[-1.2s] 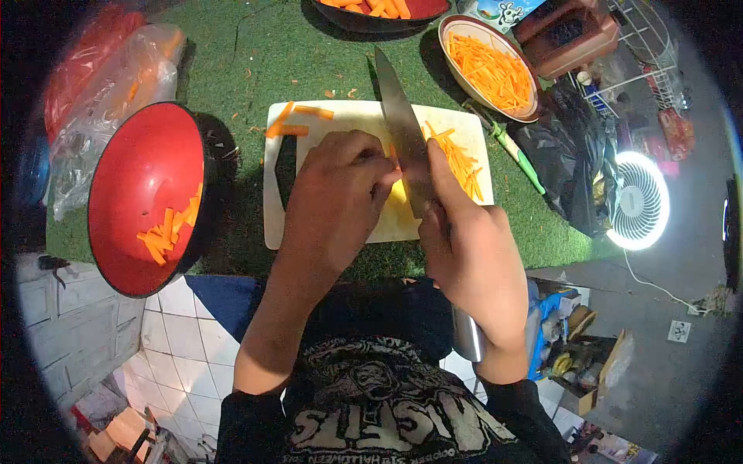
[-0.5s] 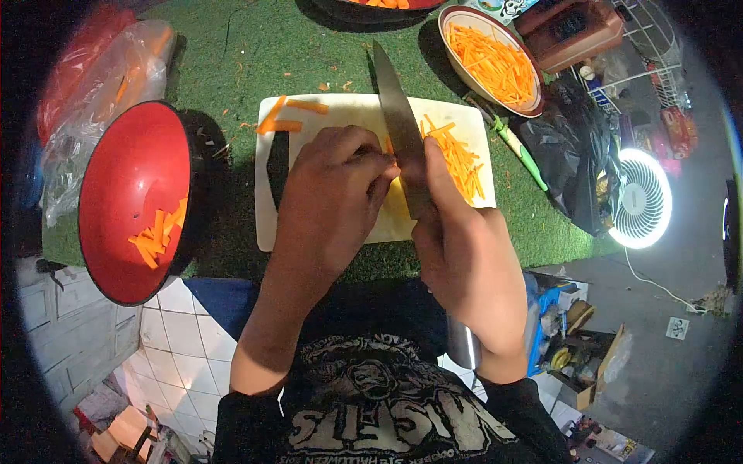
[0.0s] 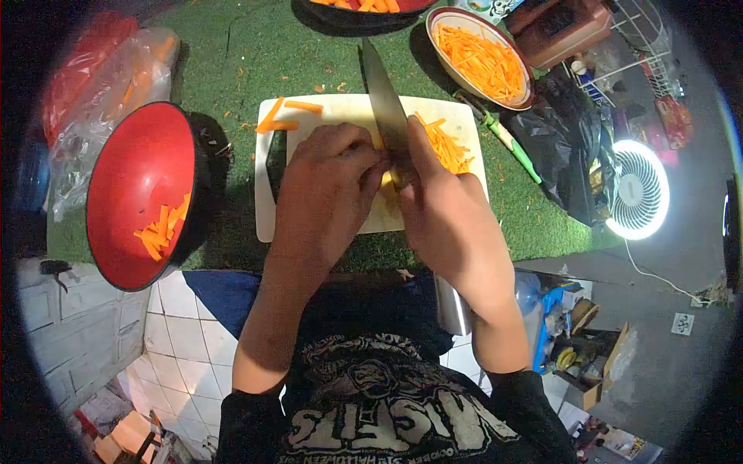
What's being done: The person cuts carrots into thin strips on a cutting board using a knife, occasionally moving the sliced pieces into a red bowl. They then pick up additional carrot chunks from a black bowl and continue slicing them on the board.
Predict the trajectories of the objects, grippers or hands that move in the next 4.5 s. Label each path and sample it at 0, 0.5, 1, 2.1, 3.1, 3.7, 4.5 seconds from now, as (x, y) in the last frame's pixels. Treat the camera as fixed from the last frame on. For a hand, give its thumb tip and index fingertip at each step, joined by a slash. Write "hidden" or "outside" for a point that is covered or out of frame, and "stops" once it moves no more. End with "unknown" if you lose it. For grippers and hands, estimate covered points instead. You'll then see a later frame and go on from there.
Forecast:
large steel chef's knife: (402, 151) (422, 169) (440, 176) (537, 195) (491, 205) (398, 192) (374, 165)
thin carrot slice: (303, 107) (303, 107) (303, 107) (303, 107) (358, 165) (366, 177) (364, 167)
left hand: (378, 172)/(375, 161) (382, 167)/(377, 158) (387, 184)/(424, 145) (291, 120)/(293, 99) (354, 171)/(371, 156) (364, 194)/(357, 171) (359, 196)/(357, 171)
right hand: (409, 194)/(409, 125) (433, 204)/(435, 138) (431, 249)/(429, 195) (546, 228)/(552, 171) (500, 242)/(504, 180) (413, 259)/(419, 158) (397, 242)/(394, 149)

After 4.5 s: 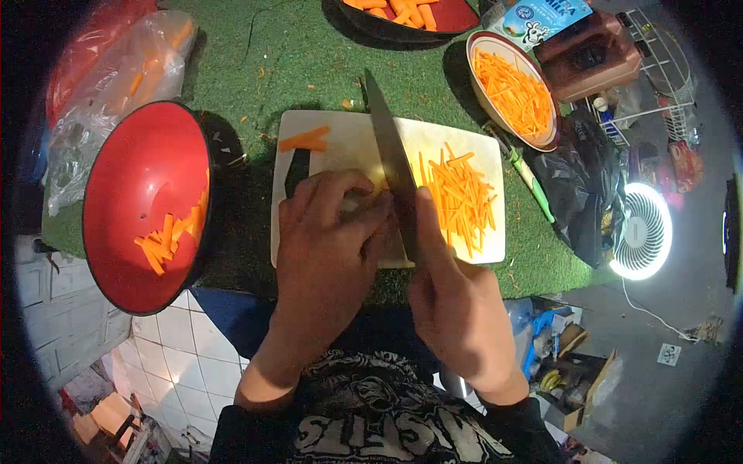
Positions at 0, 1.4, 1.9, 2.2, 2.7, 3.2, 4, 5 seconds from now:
large steel chef's knife: (405, 203) (411, 216) (409, 218) (410, 211) (403, 196) (460, 206) (481, 215) (511, 257)
thin carrot slice: (387, 195) (393, 200) (396, 199) (398, 203) (395, 200) (410, 186) hidden hidden
left hand: (383, 229)/(384, 204) (385, 228)/(379, 199) (387, 224)/(383, 202) (387, 222)/(383, 204) (379, 224)/(384, 208) (395, 218)/(399, 195) (446, 212)/(482, 186) (355, 143)/(356, 132)
right hand: (419, 282)/(429, 191) (433, 258)/(429, 181) (425, 267)/(422, 187) (429, 268)/(425, 187) (427, 257)/(413, 179) (461, 251)/(474, 178) (461, 285)/(471, 237) (515, 293)/(523, 233)

